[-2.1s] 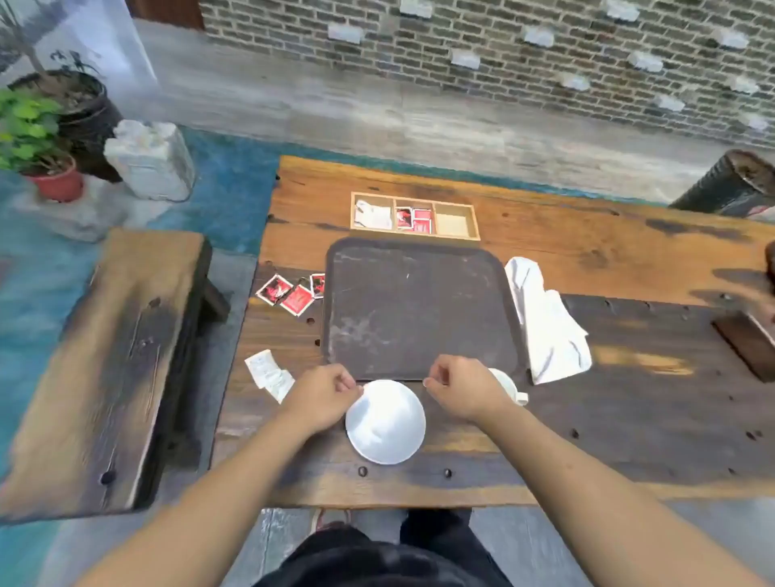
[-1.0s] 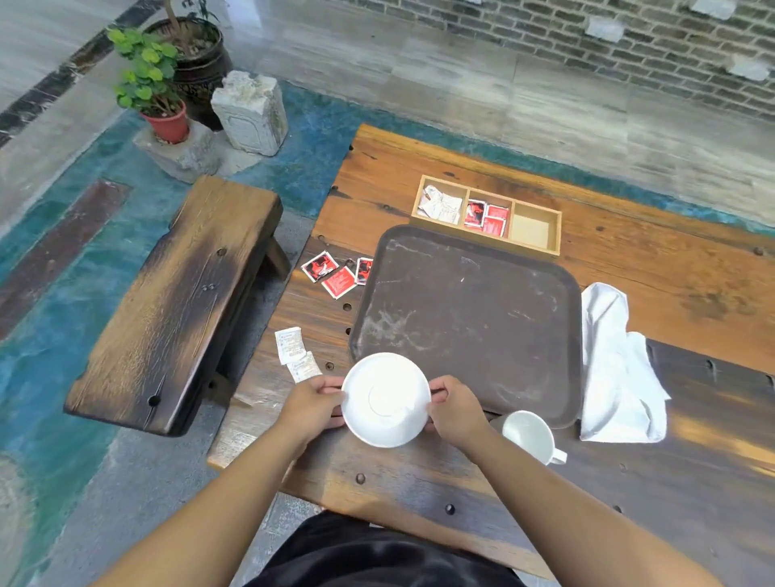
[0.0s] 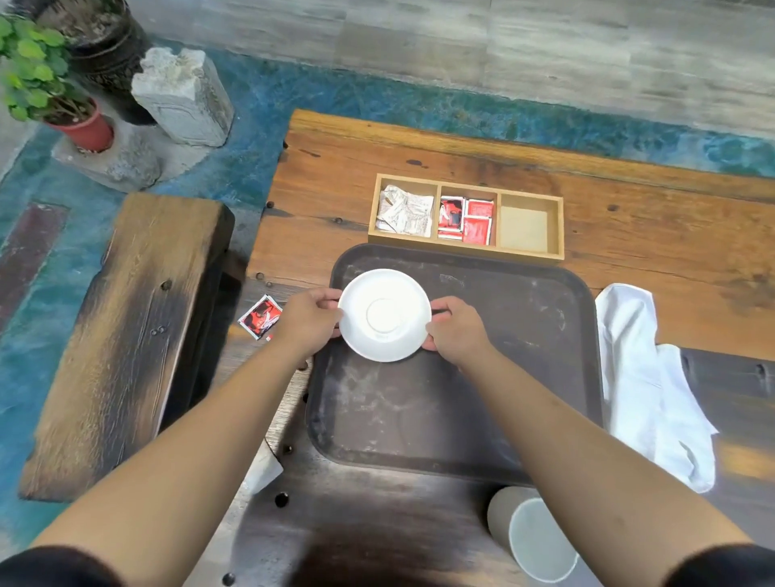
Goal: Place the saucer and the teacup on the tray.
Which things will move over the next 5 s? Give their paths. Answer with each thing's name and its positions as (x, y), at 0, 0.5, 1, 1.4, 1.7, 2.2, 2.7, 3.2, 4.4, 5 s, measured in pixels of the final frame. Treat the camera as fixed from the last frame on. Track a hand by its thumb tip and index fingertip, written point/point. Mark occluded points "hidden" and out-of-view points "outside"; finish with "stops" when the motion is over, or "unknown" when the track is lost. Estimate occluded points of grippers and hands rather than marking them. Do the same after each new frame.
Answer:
white teacup: (534, 533) (534, 533) (534, 533) (534, 533) (534, 533) (525, 543) (484, 474) (412, 342) (388, 302) (388, 302)
left hand: (338, 315)/(344, 298) (343, 310)/(342, 294) (378, 379)/(378, 365) (442, 504)/(449, 455) (442, 545)/(460, 475) (435, 544)/(450, 466) (391, 480)/(382, 407) (373, 449)/(360, 383) (364, 381)/(355, 358) (386, 338)/(380, 274)
right hand: (437, 331)/(427, 314) (433, 328)/(424, 312) (463, 371)/(465, 365) (570, 496)/(564, 498) (580, 562)/(579, 561) (555, 585)/outside (520, 519)/(531, 543) (440, 368)/(444, 380) (412, 322)/(416, 334) (410, 326)/(418, 307)

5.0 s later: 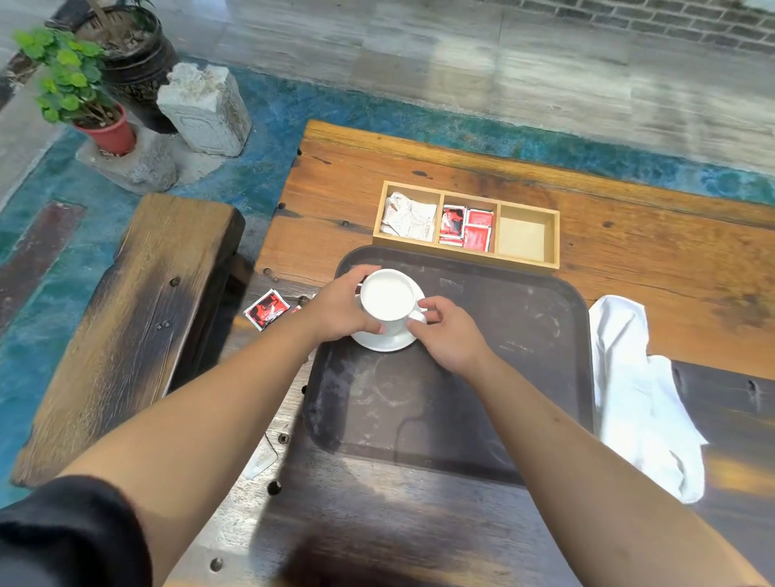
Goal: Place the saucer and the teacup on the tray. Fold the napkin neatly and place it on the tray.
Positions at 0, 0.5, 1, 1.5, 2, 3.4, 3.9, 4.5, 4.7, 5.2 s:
white cloth napkin: (642, 399) (642, 399) (642, 399) (642, 399) (642, 399) (554, 408) (497, 433) (488, 416) (494, 396) (498, 378)
left hand: (385, 332)/(383, 272) (394, 327)/(375, 276) (388, 331)/(370, 277) (382, 394)/(372, 381) (618, 514)/(600, 499) (598, 484)/(601, 469) (456, 447)/(461, 436) (403, 382)/(405, 379) (408, 332)/(407, 335) (483, 362)/(484, 346)
right hand: (409, 321)/(417, 305) (411, 315)/(409, 287) (409, 325)/(415, 285) (433, 398)/(432, 393) (681, 522)/(666, 499) (634, 448)/(636, 390) (557, 411)/(541, 376) (544, 358)/(540, 356) (569, 327)/(572, 338) (559, 334)/(550, 323)

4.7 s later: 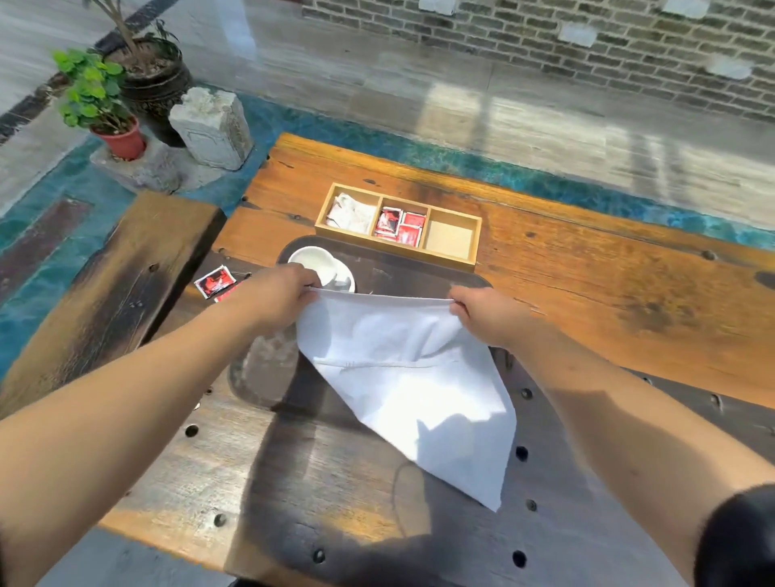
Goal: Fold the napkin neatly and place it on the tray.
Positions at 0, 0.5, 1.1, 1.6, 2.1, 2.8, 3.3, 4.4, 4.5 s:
white cloth napkin: (412, 375) (425, 366) (427, 354) (414, 359) (382, 394) (387, 445) (388, 438) (388, 419) (385, 418)
left hand: (312, 291)/(313, 296) (388, 332)/(394, 321) (430, 366)/(439, 361) (325, 400)/(336, 403) (236, 481)/(252, 482) (223, 568)/(214, 565) (260, 471)/(238, 489) (307, 344)/(304, 352) (295, 343)/(287, 345)
right hand: (456, 302)/(459, 312) (461, 316)/(458, 308) (446, 374)/(447, 371) (442, 475)/(439, 456) (498, 509)/(480, 499) outside (496, 533)/(487, 551) (487, 465)/(473, 476) (485, 463)/(471, 472)

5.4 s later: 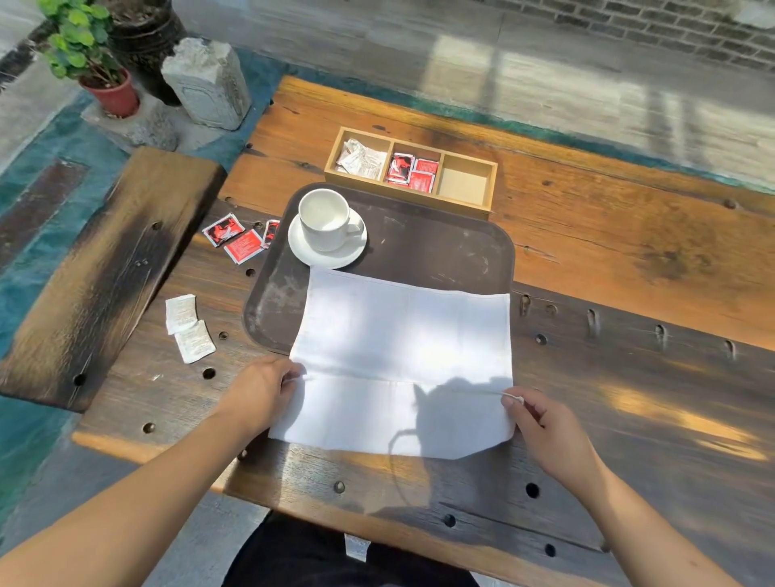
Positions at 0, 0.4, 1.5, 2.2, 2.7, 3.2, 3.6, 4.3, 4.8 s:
white cloth napkin: (400, 363) (402, 342) (403, 338) (407, 338) (406, 335) (357, 324) (345, 336) (352, 329) (353, 335)
left hand: (288, 381)/(296, 371) (293, 313)/(294, 312) (323, 277)/(311, 272) (518, 420)/(484, 393) (479, 383)/(477, 381) (388, 353)/(374, 368) (303, 338)/(297, 350) (308, 347)/(284, 339) (306, 354)/(300, 337)
right hand: (509, 398)/(494, 408) (523, 341)/(516, 349) (502, 310)/(512, 318) (512, 333)/(515, 329) (508, 312)/(512, 317) (422, 260)/(425, 268) (338, 265)/(340, 265) (414, 349)/(400, 344) (406, 365)/(395, 355)

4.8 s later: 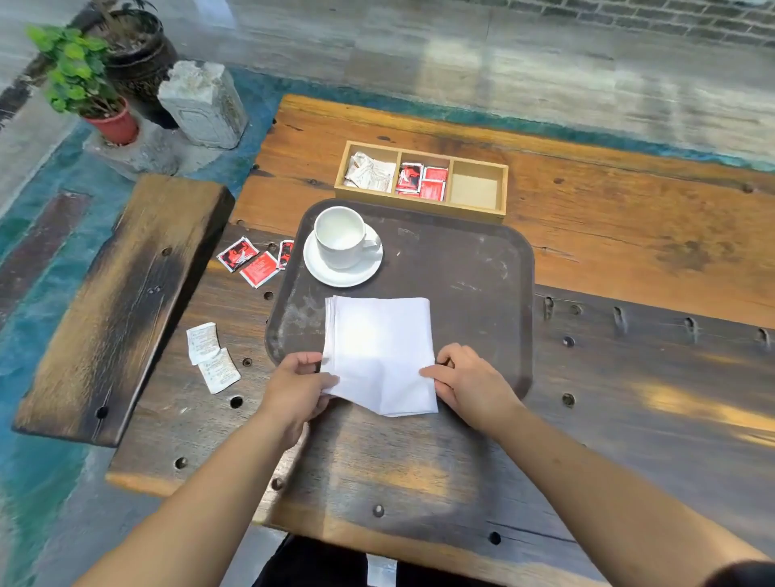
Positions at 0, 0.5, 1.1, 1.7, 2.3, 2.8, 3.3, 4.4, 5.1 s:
white cloth napkin: (379, 353) (405, 366) (420, 353) (419, 351) (431, 341) (415, 362) (411, 354) (441, 287) (461, 268)
left hand: (334, 376)/(327, 360) (348, 407)/(360, 387) (384, 330)/(372, 320) (422, 387)/(424, 356) (411, 376)/(423, 358) (390, 384)/(404, 382) (383, 351)/(376, 372) (416, 287)/(418, 291) (439, 260)/(430, 251)
right hand: (436, 380)/(423, 370) (460, 402)/(447, 405) (471, 363)/(478, 377) (456, 344)/(463, 348) (476, 349)/(462, 364) (441, 393)/(432, 378) (437, 355)/(458, 378) (461, 303)/(462, 293) (486, 275)/(498, 259)

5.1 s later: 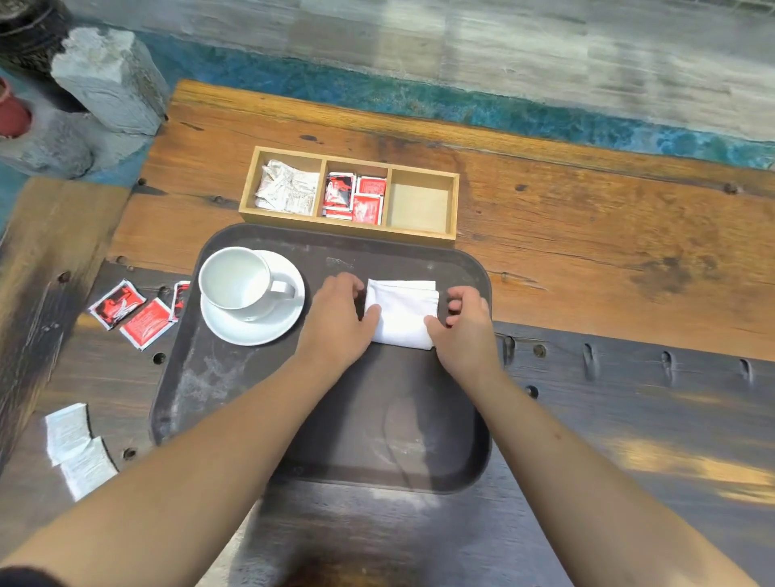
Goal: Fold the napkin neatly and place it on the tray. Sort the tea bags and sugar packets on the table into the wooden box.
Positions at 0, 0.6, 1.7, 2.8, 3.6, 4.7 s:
white cloth napkin: (401, 313) (402, 311) (396, 291) stops
red and black tea bag: (116, 304) (116, 304) (116, 304) (116, 304) (116, 304) (122, 345)
red tea bag: (147, 323) (147, 323) (147, 323) (147, 323) (136, 329) (115, 351)
red and black tea bag: (182, 299) (182, 299) (182, 299) hidden (151, 333) hidden
white sugar packet: (68, 431) (68, 431) (68, 431) (65, 428) (81, 439) (95, 446)
left hand: (373, 305)/(361, 294) (381, 322)/(390, 293) (203, 428)/(199, 413) (107, 475)/(90, 433) (89, 447)/(84, 425) (84, 473)/(73, 454)
right hand: (432, 320)/(447, 297) (418, 331)/(416, 298) (314, 407)/(324, 408) (161, 321)/(161, 289) (145, 352)/(138, 306) (118, 365)/(116, 332)

